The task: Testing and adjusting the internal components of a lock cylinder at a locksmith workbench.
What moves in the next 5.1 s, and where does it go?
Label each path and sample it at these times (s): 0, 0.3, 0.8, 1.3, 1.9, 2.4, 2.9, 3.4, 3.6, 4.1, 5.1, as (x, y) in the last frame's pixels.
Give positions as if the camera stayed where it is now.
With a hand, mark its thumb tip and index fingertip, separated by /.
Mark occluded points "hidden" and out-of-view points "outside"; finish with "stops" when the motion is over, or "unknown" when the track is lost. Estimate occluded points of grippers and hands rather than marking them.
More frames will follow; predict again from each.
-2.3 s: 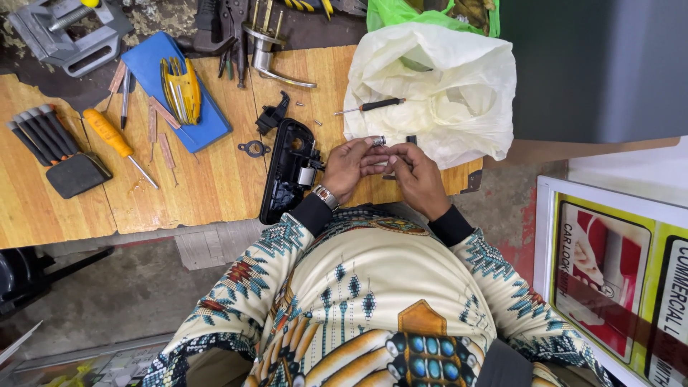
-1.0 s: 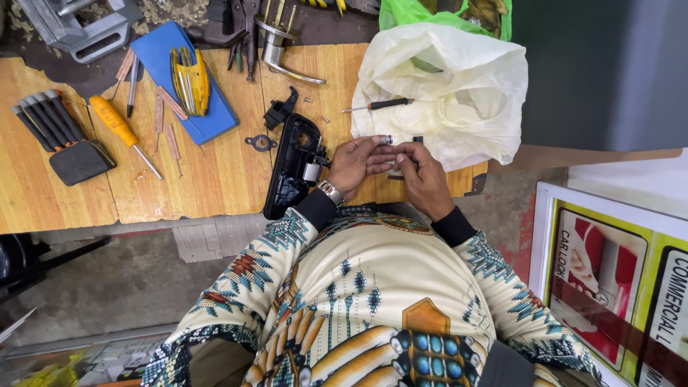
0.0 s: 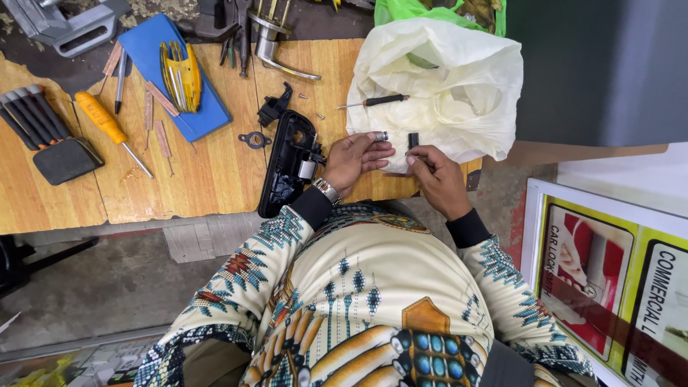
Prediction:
right hand: (413, 157)/(408, 153) (421, 159)/(409, 156) (421, 160)/(409, 157) (399, 142)/(392, 136) (389, 143)/(387, 138) (388, 143)/(389, 140) (386, 144)/(391, 145) (387, 145)/(391, 147) (385, 145)/(392, 147) (394, 142)/(402, 146) (387, 136)/(398, 139)

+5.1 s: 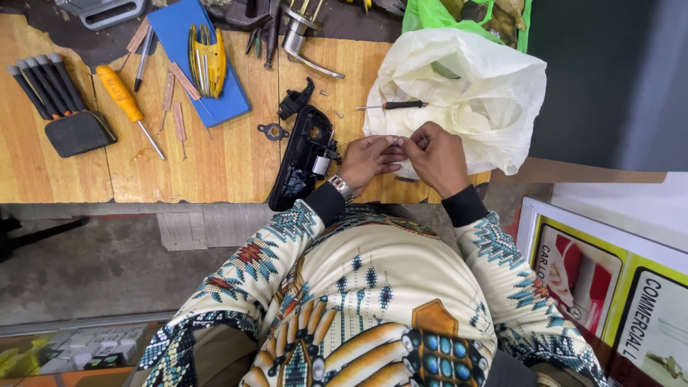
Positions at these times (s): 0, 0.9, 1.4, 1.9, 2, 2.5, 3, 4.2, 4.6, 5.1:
right hand: (405, 140)/(414, 144) (405, 143)/(409, 144) (406, 146)/(409, 146) (410, 148)/(411, 149) (412, 149)/(413, 151) (409, 148)/(411, 149) (399, 150)/(397, 141) (399, 152)/(400, 144) stops

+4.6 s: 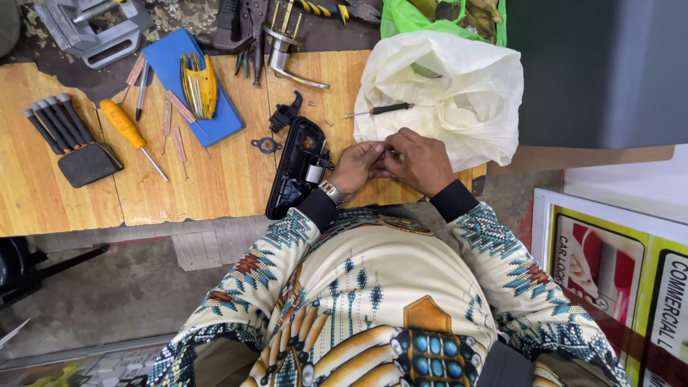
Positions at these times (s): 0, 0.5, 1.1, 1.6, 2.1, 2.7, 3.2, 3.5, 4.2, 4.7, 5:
pick with brown wooden handle: hidden hidden hidden (423, 155) (410, 156) (407, 153) stops
right hand: (386, 152)/(387, 147) (387, 152)/(390, 148) (391, 153)/(392, 149) (406, 151)/(407, 145) (391, 155)/(394, 151) (390, 152)/(392, 148) (389, 150)/(388, 145) (393, 150)/(389, 145) (402, 154)/(397, 140) (398, 155)/(396, 144) (399, 156)/(395, 146)

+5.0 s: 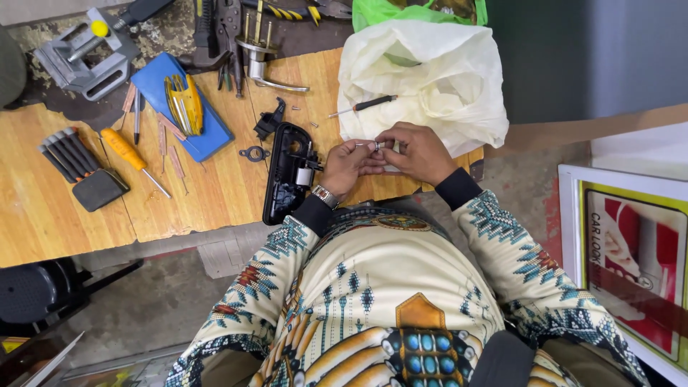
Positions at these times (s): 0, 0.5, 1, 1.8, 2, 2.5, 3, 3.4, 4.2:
pick with brown wooden handle: (402, 142) (404, 134) (394, 125) (427, 139) stops
right hand: (383, 150)/(377, 140) (410, 140)/(397, 120) (412, 135)/(397, 123) (424, 174)/(421, 167) (426, 169)/(423, 165) (425, 160)/(423, 155) stops

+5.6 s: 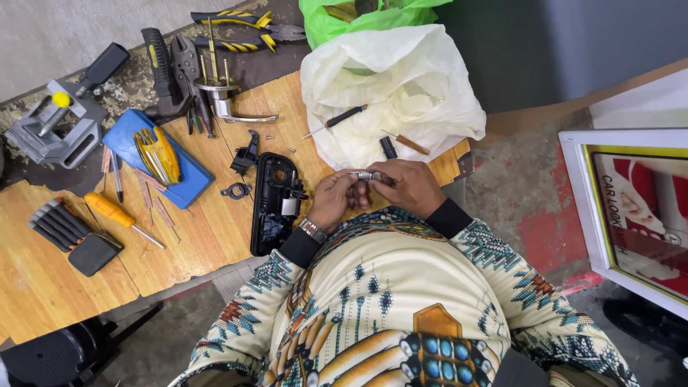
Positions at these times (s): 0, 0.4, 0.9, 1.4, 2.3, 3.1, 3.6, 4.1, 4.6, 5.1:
right hand: (373, 181)/(368, 167) (368, 178)/(366, 168) (363, 180)/(363, 173) (362, 177)/(364, 172) (396, 182)/(395, 173) (394, 174)/(394, 166) (385, 177)/(384, 166) (369, 174)/(369, 170) (367, 179)/(370, 174) (370, 182)/(373, 175)

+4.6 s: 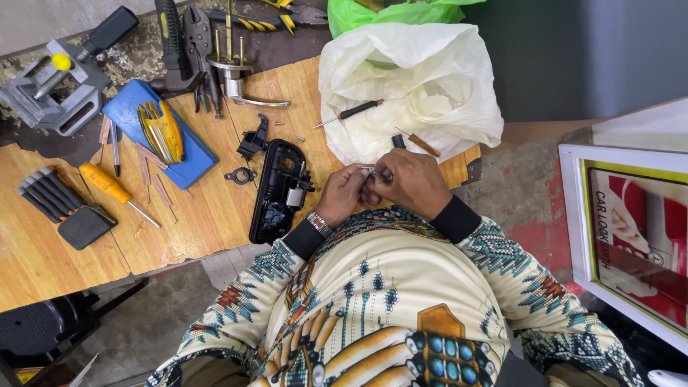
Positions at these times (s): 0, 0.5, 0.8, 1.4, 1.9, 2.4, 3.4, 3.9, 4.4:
small silver lock cylinder: (370, 170) (369, 170) (369, 172) (375, 171) (373, 173) (365, 168) (366, 164) (368, 128) (362, 135)
left hand: (365, 172)/(378, 168) (368, 173)/(382, 169) (368, 173)/(382, 170) (366, 170)/(377, 175) (363, 173)/(376, 172) (368, 168)/(371, 170) (366, 164)/(370, 165) (373, 132)/(366, 125) (367, 143)/(362, 131)
right hand: (377, 176)/(381, 171) (379, 179)/(382, 173) (380, 178)/(381, 171) (388, 178)/(387, 161) (384, 180)/(382, 166) (426, 161)/(423, 151) (424, 167)/(423, 156) (437, 154)/(437, 148) (464, 143)/(466, 139)

